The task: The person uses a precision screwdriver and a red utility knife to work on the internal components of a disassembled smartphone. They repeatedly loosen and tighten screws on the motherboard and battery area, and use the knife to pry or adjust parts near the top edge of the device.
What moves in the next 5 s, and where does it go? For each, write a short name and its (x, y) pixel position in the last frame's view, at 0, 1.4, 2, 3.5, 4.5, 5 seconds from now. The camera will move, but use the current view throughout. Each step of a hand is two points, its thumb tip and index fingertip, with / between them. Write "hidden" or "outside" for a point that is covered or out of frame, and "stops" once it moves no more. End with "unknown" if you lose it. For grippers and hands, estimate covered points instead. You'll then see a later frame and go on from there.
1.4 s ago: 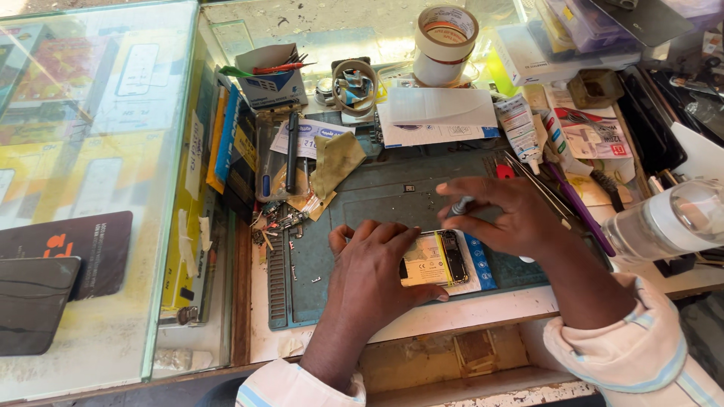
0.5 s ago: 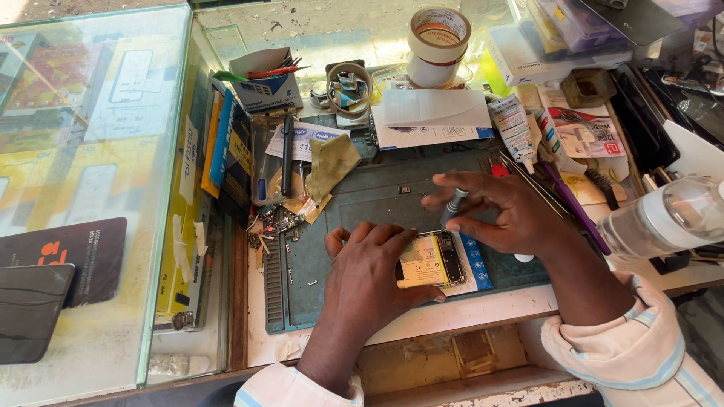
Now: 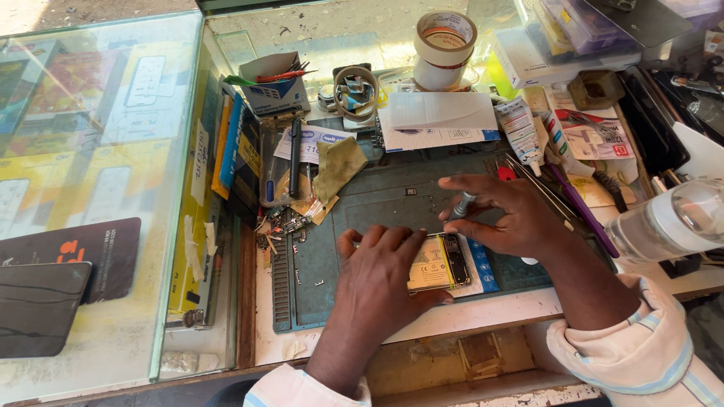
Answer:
grey precision screwdriver: (462, 207) (475, 179) (480, 179) (454, 218) (451, 224) (446, 226)
left hand: (447, 306)/(420, 233) (419, 321)/(366, 265) (429, 333)/(378, 276) (409, 257)/(398, 238) (403, 247)/(400, 247) (400, 245)/(402, 250)
right hand: (452, 229)/(443, 180) (459, 195)/(473, 141) (465, 188)/(478, 141) (442, 234)/(460, 199) (441, 236)/(460, 206) (438, 238)/(457, 209)

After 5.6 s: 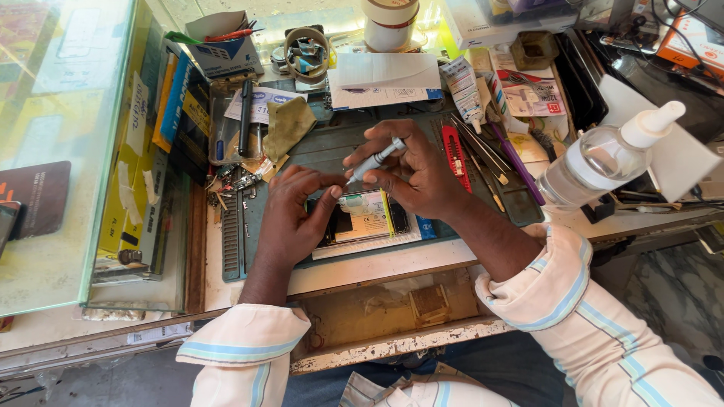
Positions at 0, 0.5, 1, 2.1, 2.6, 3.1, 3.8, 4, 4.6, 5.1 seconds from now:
grey precision screwdriver: (372, 163) (438, 178) (454, 176) (345, 155) (339, 171) (336, 174) (333, 169) (333, 171) (341, 170) (336, 172)
left hand: (341, 188)/(343, 182) (366, 252)/(353, 188) (363, 245)/(355, 176) (326, 265)/(300, 199) (334, 264)/(301, 202) stops
right hand: (368, 177)/(371, 136) (426, 196)/(441, 147) (443, 188)/(468, 142) (336, 174)/(328, 127) (334, 191)/(319, 149) (325, 195)/(314, 153) (327, 191)/(308, 144) (333, 192)/(312, 145) (331, 198)/(324, 149) (329, 200)/(317, 148)

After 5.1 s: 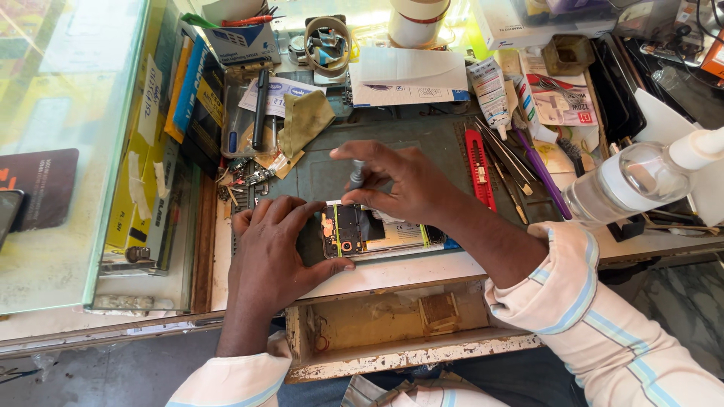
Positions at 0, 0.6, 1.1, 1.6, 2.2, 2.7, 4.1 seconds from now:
grey precision screwdriver: (358, 176) (428, 100) (421, 107) (414, 114) (383, 147) (358, 183) (364, 179)
left hand: (352, 274)/(321, 206) (350, 272)/(321, 210) (362, 269)/(329, 202) (360, 271)/(327, 199) (359, 267)/(326, 197) (329, 230)/(326, 224) (340, 237)/(329, 213)
right hand: (349, 206)/(339, 150) (408, 112)/(437, 50) (406, 123)/(414, 69) (398, 131)/(405, 77) (372, 169)/(383, 108) (349, 205)/(361, 164) (354, 201)/(355, 155)

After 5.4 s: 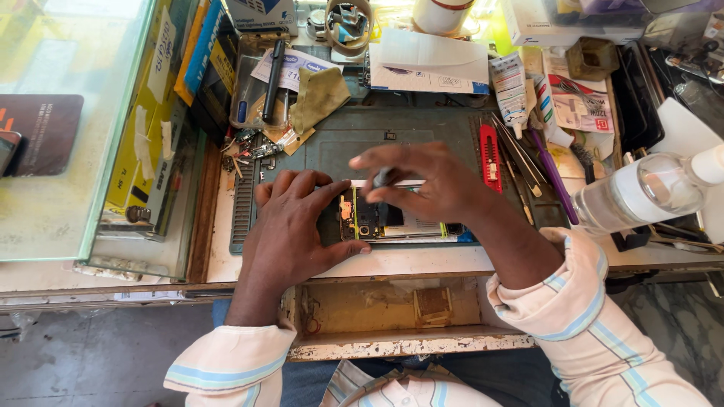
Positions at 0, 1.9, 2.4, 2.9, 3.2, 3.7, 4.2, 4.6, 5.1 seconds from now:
grey precision screwdriver: (381, 180) hidden hidden hidden (334, 66) (420, 58) (413, 72) (393, 96) (365, 130)
left hand: (365, 259)/(343, 185) (385, 219)/(367, 168) (384, 221)/(366, 170) (359, 234)/(329, 192) (308, 260)/(268, 200) (358, 225)/(332, 154) (361, 226)/(334, 150) (340, 182)/(327, 157) (330, 174)/(324, 163)

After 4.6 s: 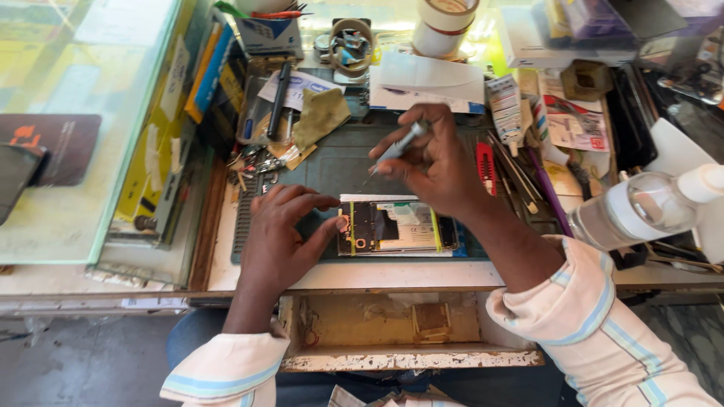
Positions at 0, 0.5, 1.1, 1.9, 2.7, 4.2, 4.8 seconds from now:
grey precision screwdriver: (397, 148) (370, 180) (369, 180) (368, 177) (361, 177) (346, 174) (350, 173)
left hand: (346, 226)/(334, 201) (337, 218)/(331, 206) (335, 215)/(336, 207) (341, 222)/(339, 199) (362, 272)/(332, 203) stops
right hand: (384, 165)/(402, 125) (363, 195)/(383, 165) (360, 198)/(373, 160) (360, 195)/(372, 154) (349, 195)/(346, 155) (339, 198)/(327, 147) (342, 195)/(330, 150)

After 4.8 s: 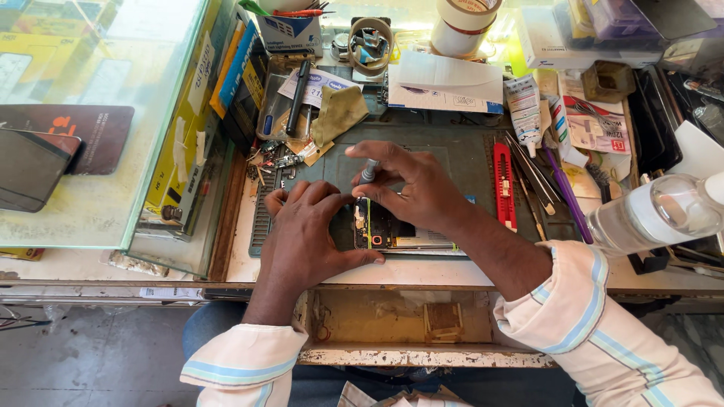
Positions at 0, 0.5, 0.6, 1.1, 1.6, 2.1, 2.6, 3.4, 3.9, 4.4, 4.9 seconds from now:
grey precision screwdriver: (369, 173) (451, 104) (452, 102) (446, 114) (440, 122) (443, 118) (394, 163) (386, 171) stops
left hand: (378, 267)/(348, 201) (381, 267)/(351, 199) (380, 267)/(352, 199) (379, 265)/(351, 198) (380, 266)/(350, 198) (381, 271)/(352, 197) (361, 225)/(358, 207) (358, 223)/(354, 214) (354, 219)/(352, 212) stops
right hand: (360, 195)/(350, 149) (430, 117)/(461, 56) (437, 111)/(470, 52) (430, 123)/(446, 76) (424, 135)/(435, 87) (426, 127)/(443, 79) (388, 170)/(394, 129) (378, 183)/(390, 142) (378, 190)/(391, 150) (380, 184)/(397, 148) (380, 183)/(400, 148)

